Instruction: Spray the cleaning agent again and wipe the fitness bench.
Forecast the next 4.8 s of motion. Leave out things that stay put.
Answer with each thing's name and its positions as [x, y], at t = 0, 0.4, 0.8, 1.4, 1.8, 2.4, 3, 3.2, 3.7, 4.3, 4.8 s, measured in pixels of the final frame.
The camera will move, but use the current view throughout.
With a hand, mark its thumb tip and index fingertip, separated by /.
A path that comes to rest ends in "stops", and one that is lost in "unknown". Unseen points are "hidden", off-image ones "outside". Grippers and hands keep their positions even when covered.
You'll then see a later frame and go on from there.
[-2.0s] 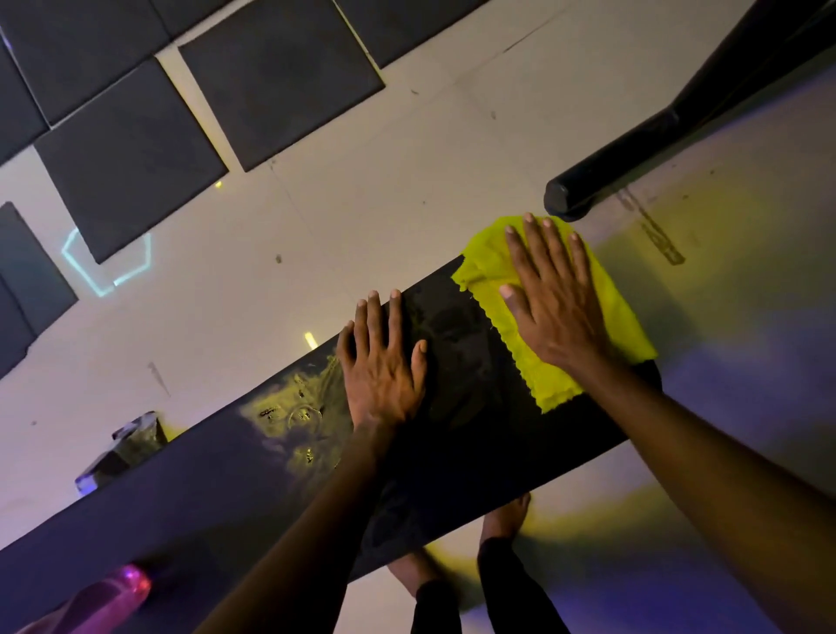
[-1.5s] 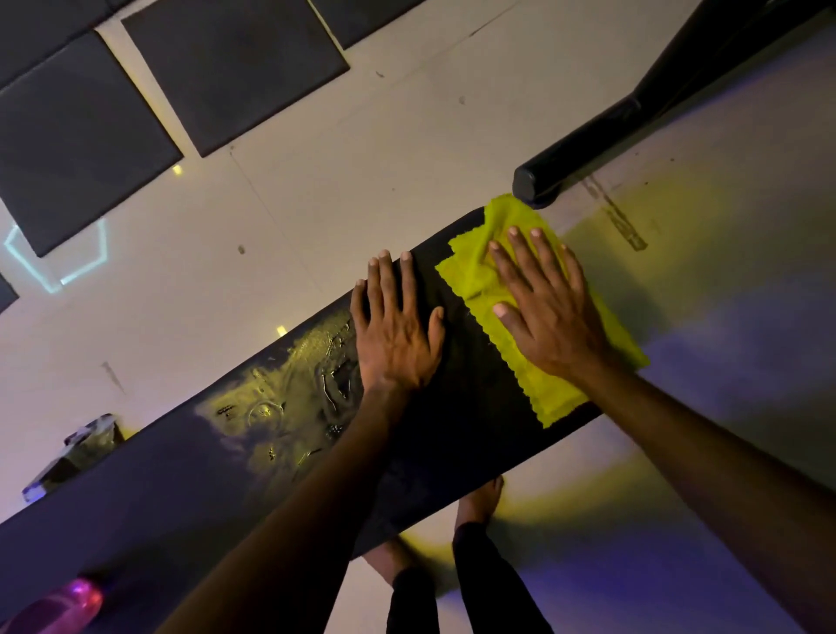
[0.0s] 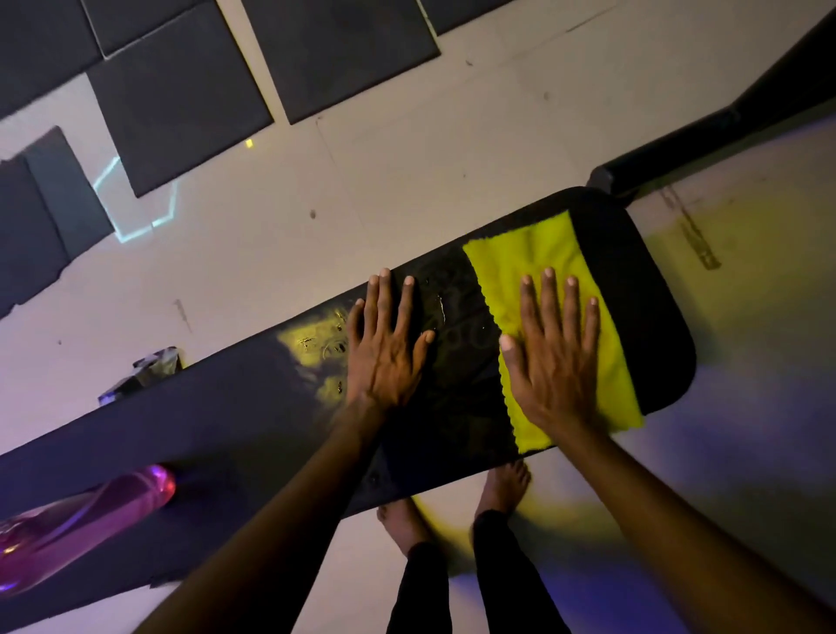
yellow cleaning cloth: [551, 327] [541, 287] [573, 293] [598, 300] [583, 362] [475, 372] [451, 375] [429, 325] [388, 363] [371, 357] [355, 399]
left hand: [426, 326]/[400, 280] [425, 327]/[400, 280] [427, 328]/[400, 282] [426, 328]/[400, 281] [427, 327]/[398, 280] [342, 373]/[306, 332] [339, 375]/[304, 335] [331, 379]/[306, 337] [296, 408]/[266, 368] [286, 416]/[252, 380] [283, 420]/[251, 382]
right hand: [509, 330]/[534, 281] [490, 263]/[511, 213] [536, 276]/[553, 226] [564, 278]/[605, 236] [548, 358]/[600, 328] [419, 373]/[460, 319] [393, 386]/[434, 327] [369, 329]/[389, 268] [327, 380]/[351, 316] [326, 364]/[325, 309] [312, 414]/[314, 358]

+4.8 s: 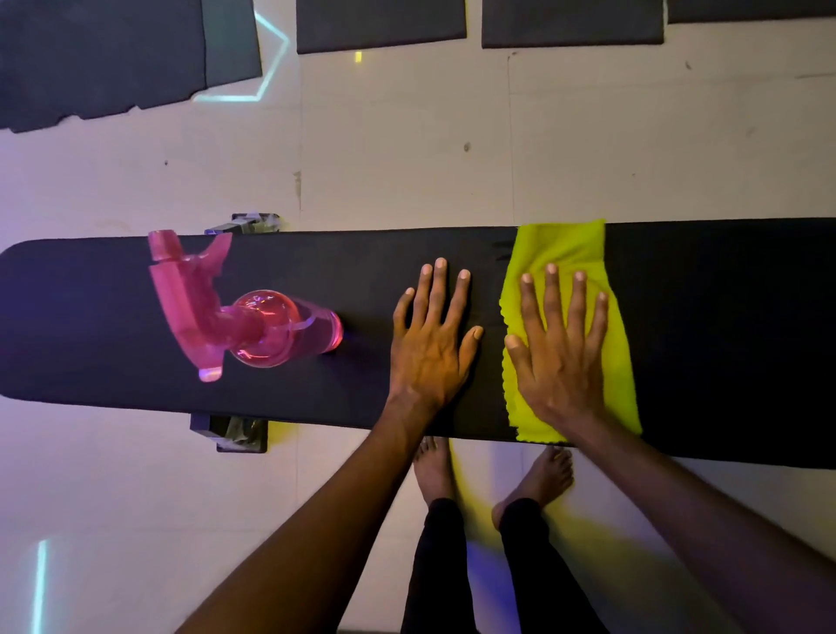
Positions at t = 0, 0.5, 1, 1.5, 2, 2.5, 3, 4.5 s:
yellow cleaning cloth: [568, 333] [538, 338] [581, 351] [669, 372] [689, 367] [613, 353] [507, 318] [428, 335]
left hand: [473, 323]/[455, 273] [441, 346]/[412, 297] [464, 343]/[439, 294] [529, 379]/[505, 323] [543, 385]/[523, 331] [454, 388]/[412, 338] [398, 408]/[348, 364] [375, 417]/[333, 372]
right hand: [512, 330]/[533, 277] [485, 335]/[510, 284] [549, 348]/[587, 303] [628, 375]/[679, 338] [650, 365]/[703, 328] [569, 364]/[581, 306] [473, 327]/[490, 272] [401, 353]/[393, 295]

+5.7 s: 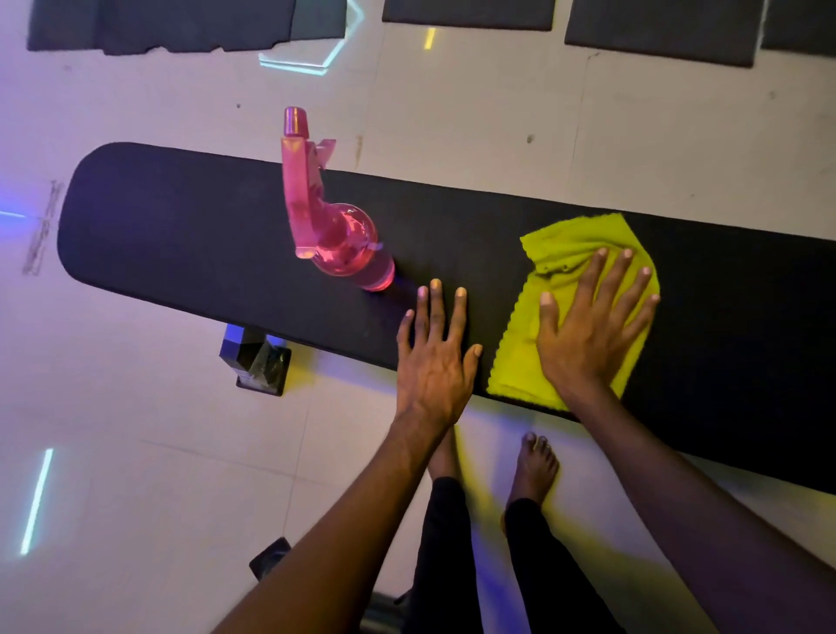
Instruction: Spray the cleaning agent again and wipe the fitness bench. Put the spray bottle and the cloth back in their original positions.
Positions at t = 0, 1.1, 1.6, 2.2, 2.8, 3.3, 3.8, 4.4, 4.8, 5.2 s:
yellow cleaning cloth: [575, 310] [562, 319] [545, 324] [497, 317] [493, 297] [787, 281] hidden hidden hidden outside
pink spray bottle: [334, 225] [334, 225] [334, 225] [334, 225] [343, 208] [413, 113] hidden hidden hidden hidden
left hand: [473, 343]/[454, 291] [542, 335]/[511, 308] [506, 350]/[498, 320] [346, 311]/[293, 281] [362, 202]/[323, 138] unknown
right hand: [550, 292]/[604, 256] [614, 326]/[622, 321] [582, 356]/[586, 311] [478, 300]/[487, 284] [478, 276]/[483, 261] [827, 208]/[810, 166] unknown

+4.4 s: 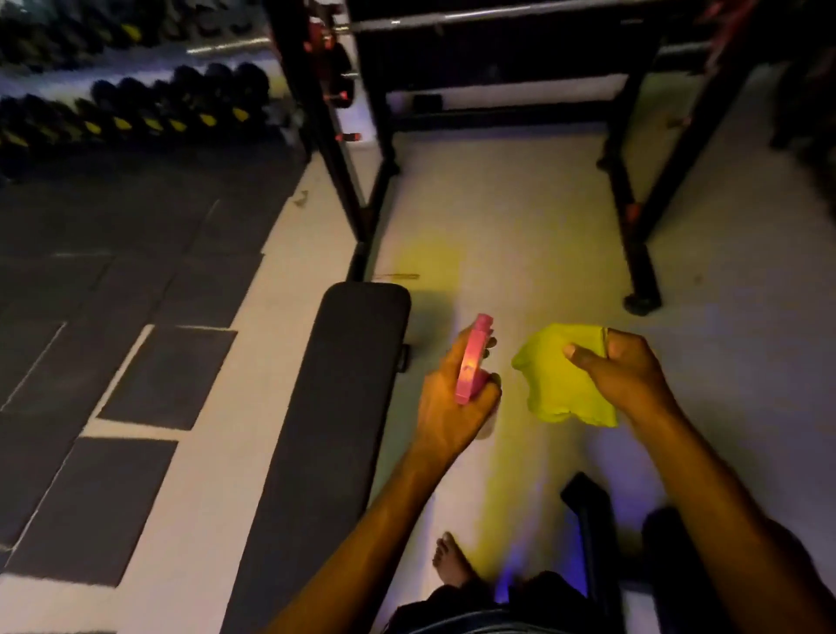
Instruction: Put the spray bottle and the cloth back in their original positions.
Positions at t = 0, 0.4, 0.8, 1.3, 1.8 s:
yellow cleaning cloth: [567, 373] [830, 627] outside outside outside
pink spray bottle: [477, 373] [710, 577] outside outside [765, 591]
left hand: [488, 383]/[485, 320] [734, 599]/[735, 511] outside outside [789, 600]/[752, 548]
right hand: [566, 352]/[568, 343] outside outside outside outside

